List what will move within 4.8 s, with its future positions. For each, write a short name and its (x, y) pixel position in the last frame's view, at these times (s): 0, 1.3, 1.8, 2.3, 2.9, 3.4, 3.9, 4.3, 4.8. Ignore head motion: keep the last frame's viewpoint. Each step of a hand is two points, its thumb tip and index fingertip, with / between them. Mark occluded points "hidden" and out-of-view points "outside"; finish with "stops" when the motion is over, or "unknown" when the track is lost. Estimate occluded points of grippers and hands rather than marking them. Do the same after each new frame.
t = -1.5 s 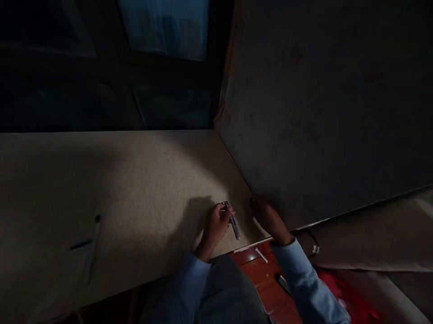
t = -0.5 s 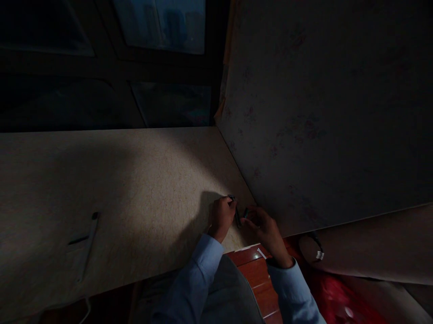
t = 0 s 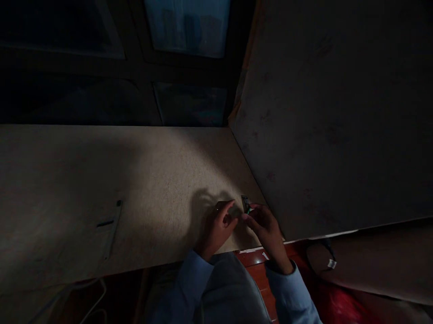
teal and black razor cartridge: (248, 211) hidden hidden hidden (188, 212) (191, 216) (188, 209) (189, 205) (185, 206)
white toothbrush: (114, 229) (113, 226) (138, 225) (173, 224) (201, 210) (208, 210) (210, 207) (194, 220) (198, 219)
left hand: (234, 217)/(236, 202) (174, 210)/(179, 206) (180, 215)/(184, 210) (173, 216)/(178, 213) (184, 213)/(188, 207) (188, 213)/(198, 212) (183, 206)/(190, 204) stops
right hand: (244, 214)/(249, 207) (102, 251)/(107, 253) unknown

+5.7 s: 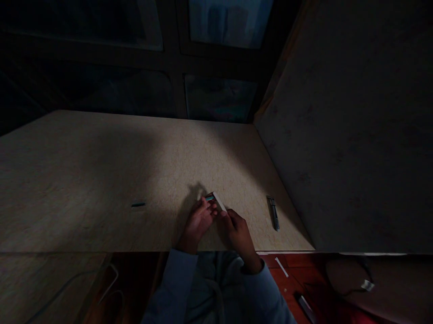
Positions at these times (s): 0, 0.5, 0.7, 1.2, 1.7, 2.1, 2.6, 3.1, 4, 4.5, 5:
teal and black razor cartridge: (209, 198) (210, 199) (210, 199) (209, 199) (209, 199) (209, 200) (211, 199) (222, 207) (225, 211) (225, 212) (217, 200)
white toothbrush: (225, 212) (225, 212) (225, 212) (224, 214) (223, 215) (223, 215) (229, 210) (237, 209) (242, 213) (240, 215) (231, 210)
left hand: (206, 197)/(211, 198) (208, 197)/(212, 197) (208, 198)/(212, 197) (207, 197)/(211, 198) (207, 197)/(211, 197) (207, 197)/(211, 198) (209, 199)/(212, 196) (227, 217)/(219, 202) (220, 204)/(229, 220) (222, 204)/(228, 220) (212, 199)/(221, 203)
right hand: (223, 213)/(218, 220) (223, 212)/(217, 218) (222, 214)/(218, 222) (221, 216)/(216, 221) (221, 216)/(217, 221) (222, 216)/(217, 221) (228, 211)/(224, 220) (234, 209)/(232, 221) (231, 215)/(229, 225) (227, 213)/(222, 218) (229, 210)/(222, 216)

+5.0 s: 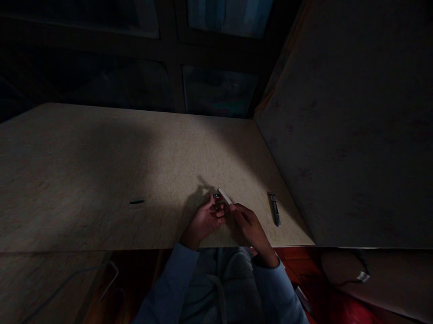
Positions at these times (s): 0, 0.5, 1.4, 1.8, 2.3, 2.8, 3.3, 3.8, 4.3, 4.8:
teal and black razor cartridge: (217, 196) (220, 197) (219, 195) (216, 195) (216, 196) (218, 195) (217, 195) (215, 195) (228, 196) (281, 208)
white toothbrush: (232, 206) (228, 209) (226, 210) (233, 207) (233, 207) (228, 208) (229, 209) (232, 211) (257, 227) (279, 240)
left hand: (213, 195)/(221, 200) (215, 196)/(225, 198) (214, 197)/(223, 196) (214, 195)/(220, 200) (214, 196)/(221, 200) (214, 195)/(223, 196) (214, 196)/(222, 198) (212, 195)/(221, 197) (236, 200)/(229, 196) (287, 213)/(282, 200)
right hand: (231, 206)/(223, 212) (227, 209)/(218, 214) (225, 211)/(218, 217) (232, 206)/(227, 215) (231, 207)/(226, 215) (226, 209)/(221, 218) (228, 209)/(222, 216) (230, 212)/(228, 224) (258, 229)/(252, 241) (282, 244)/(267, 249)

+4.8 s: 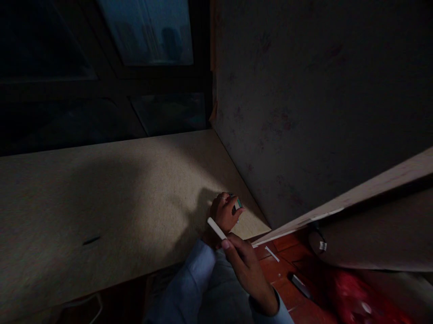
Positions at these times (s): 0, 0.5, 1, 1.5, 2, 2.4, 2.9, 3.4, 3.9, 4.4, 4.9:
teal and black razor cartridge: (237, 206) (241, 205) (248, 209) stops
white toothbrush: (225, 238) (229, 232) (232, 230) (230, 229) (222, 226) (217, 220) (210, 227) (230, 208) (225, 200) (220, 197) (217, 204)
clear plastic cartridge case: (91, 242) (91, 242) (91, 242) (91, 242) (91, 242) (91, 242) (98, 243) (134, 232) (172, 221) (182, 216) (183, 218)
teal and black razor cartridge: (91, 240) (91, 240) (91, 240) (91, 240) (91, 240) (91, 240) (98, 243) (135, 233) (173, 221) (182, 216) (183, 218)
left hand: (243, 209)/(238, 198) (244, 209)/(240, 203) (252, 213)/(246, 211) (243, 208)/(237, 201) unknown
right hand: (224, 242)/(216, 251) (227, 235)/(221, 244) (231, 233)/(226, 245) (228, 232)/(223, 243) (220, 231)/(218, 239) (214, 229)/(219, 217) (209, 233)/(211, 223) (229, 212)/(233, 212) (224, 201)/(223, 198) (219, 200)/(222, 204) (195, 213)/(194, 210)

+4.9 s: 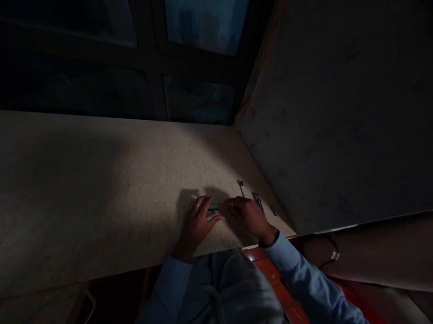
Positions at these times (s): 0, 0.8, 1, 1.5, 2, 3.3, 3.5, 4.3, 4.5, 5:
clear plastic cartridge case: (214, 210) (211, 216) (211, 216) (210, 215) (213, 209) (228, 204) (228, 203) (231, 200) stops
teal and black razor cartridge: (214, 210) (215, 209) (215, 209) (216, 209) (244, 210) (271, 206) (268, 209) (255, 209) stops
left hand: (220, 216)/(213, 198) (212, 214)/(213, 199) (212, 215)/(213, 199) (216, 215)/(212, 199) (223, 214)/(213, 198) (245, 199)/(238, 191) (259, 209)/(255, 199) (250, 215)/(252, 209) (248, 214)/(252, 212) (247, 215)/(251, 213)
right hand: (228, 206)/(223, 203) (211, 214)/(211, 214) (212, 215)/(211, 215) (220, 212)/(216, 212) (247, 213)/(242, 213) (275, 207)/(269, 214) (273, 207)/(266, 215) (259, 211)/(252, 217) (260, 210)/(253, 210) (256, 211)/(251, 209)

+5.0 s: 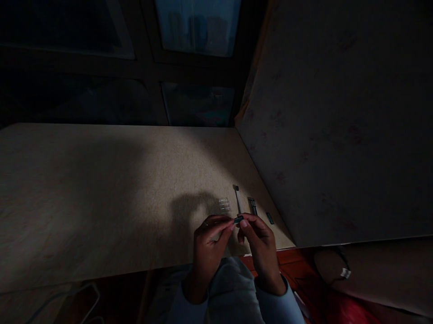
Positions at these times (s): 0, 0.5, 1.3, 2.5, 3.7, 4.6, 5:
teal and black razor cartridge: (238, 220) (233, 218) (220, 205) (214, 203) (211, 201) (210, 199) (207, 200)
left hand: (232, 225)/(236, 223) (231, 225)/(232, 216) (218, 210)/(218, 205) (213, 207)/(214, 203) (208, 205)/(207, 199) stops
right hand: (242, 221)/(239, 218) (238, 218)/(233, 217) (234, 212)/(231, 210) (248, 220)/(246, 213) (251, 214)/(250, 209) stops

